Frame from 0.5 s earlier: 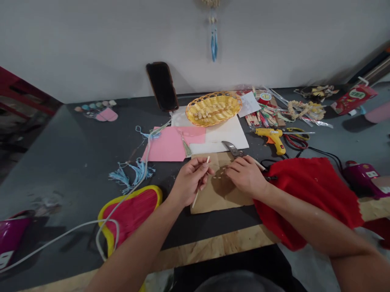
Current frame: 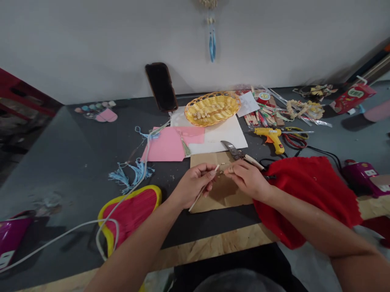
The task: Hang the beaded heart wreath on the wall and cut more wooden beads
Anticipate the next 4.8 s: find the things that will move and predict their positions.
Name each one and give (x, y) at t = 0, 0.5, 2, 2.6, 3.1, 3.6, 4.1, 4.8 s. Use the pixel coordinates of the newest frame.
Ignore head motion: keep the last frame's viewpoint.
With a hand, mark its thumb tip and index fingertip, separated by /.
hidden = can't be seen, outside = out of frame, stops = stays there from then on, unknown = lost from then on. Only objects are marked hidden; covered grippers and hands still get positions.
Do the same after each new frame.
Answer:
thin wooden stick: (204, 188) (209, 195) (209, 191) (202, 181) (201, 178) (199, 175) (195, 173) (196, 172)
red-handled pruning shears: (241, 156) (241, 156) (241, 156) (241, 157) (252, 147) (302, 123) (238, 161) (231, 172)
left hand: (220, 171)/(219, 170) (228, 181)/(224, 183) (225, 181)/(223, 188) (215, 167)/(212, 174) (213, 165)/(209, 171) (210, 162)/(207, 169) (205, 160)/(204, 166) (206, 162)/(202, 169)
right hand: (229, 173)/(225, 175) (229, 177)/(228, 175) (230, 178)/(227, 177) (241, 166)/(246, 162) (249, 153)/(250, 151) (290, 133)/(292, 130) (248, 172)/(240, 169) (245, 181)/(235, 179)

